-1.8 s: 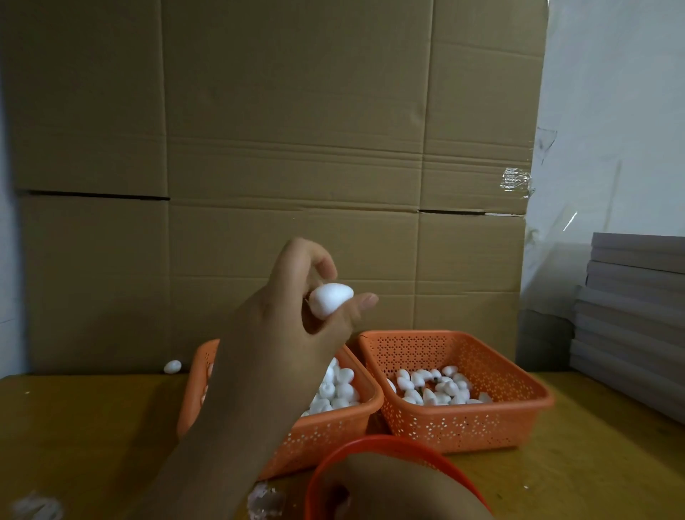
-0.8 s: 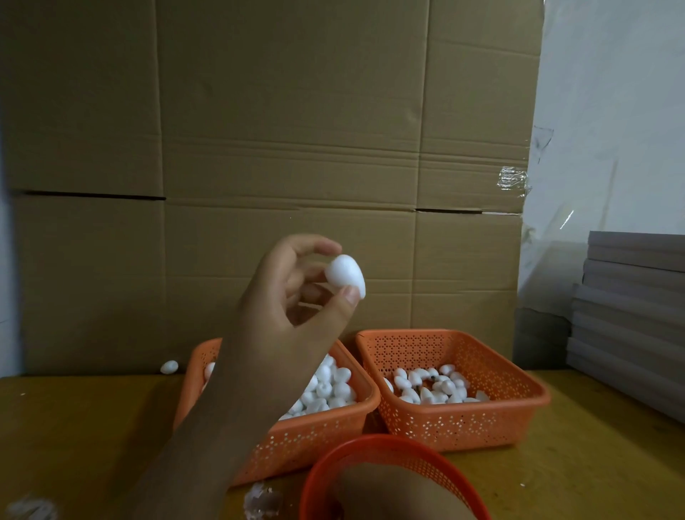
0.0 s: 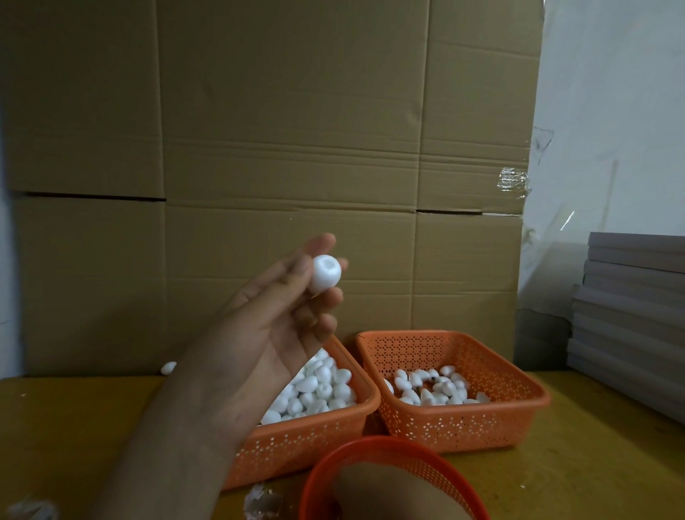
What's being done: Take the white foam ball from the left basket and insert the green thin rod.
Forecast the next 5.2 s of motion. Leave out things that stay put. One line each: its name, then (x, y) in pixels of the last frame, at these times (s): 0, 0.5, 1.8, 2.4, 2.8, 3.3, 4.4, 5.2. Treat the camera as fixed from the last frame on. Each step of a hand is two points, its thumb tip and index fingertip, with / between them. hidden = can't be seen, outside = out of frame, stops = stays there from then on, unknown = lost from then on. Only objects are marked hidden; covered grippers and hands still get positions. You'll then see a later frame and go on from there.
white foam ball: hidden hidden (334, 267) (328, 270) (337, 283) (357, 306) (352, 295) (352, 292)
thin green rod: hidden hidden hidden (348, 440) (365, 333) (401, 290) (383, 299) (381, 301)

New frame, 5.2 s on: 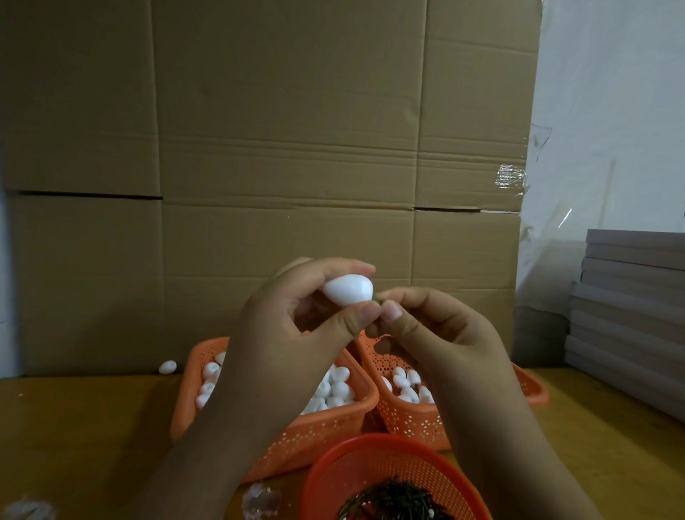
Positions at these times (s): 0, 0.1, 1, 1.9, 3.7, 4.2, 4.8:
white foam ball: (349, 289) (350, 282) (386, 298) (384, 311) hidden hidden hidden
thin green rod: (378, 299) (376, 298) (378, 324) (373, 333) hidden hidden hidden
left hand: (381, 308)/(376, 267) (381, 304)/(371, 250) (388, 323)/(377, 306) (374, 336)/(378, 347) unknown
right hand: (391, 313)/(373, 309) (386, 313)/(363, 309) (388, 296)/(375, 302) (388, 304)/(379, 318) unknown

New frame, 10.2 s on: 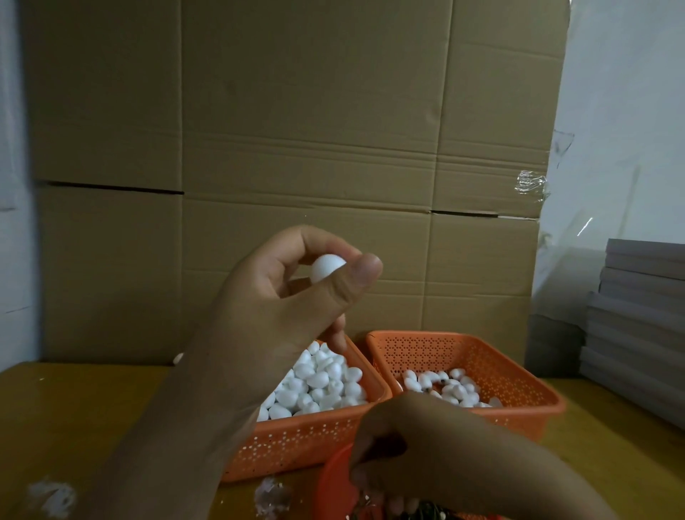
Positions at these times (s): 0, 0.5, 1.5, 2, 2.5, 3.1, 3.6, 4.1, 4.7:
white foam ball: (329, 271) (362, 277) (383, 297) (384, 302) (374, 292) (422, 434) hidden hidden hidden
thin green rod: hidden (423, 283) (407, 307) (402, 314) (399, 298) (433, 416) hidden hidden hidden
left hand: (378, 268)/(367, 262) (367, 282)/(368, 238) (389, 288)/(399, 269) (389, 284)/(396, 279) (370, 273)/(384, 271) (314, 302)/(318, 308) (292, 370)/(293, 375) unknown
right hand: (350, 466)/(347, 479) (456, 312)/(413, 280) (408, 311)/(418, 299) (401, 317)/(422, 321) (402, 317)/(401, 314) (420, 405)/(441, 419) (448, 364)/(438, 342) unknown

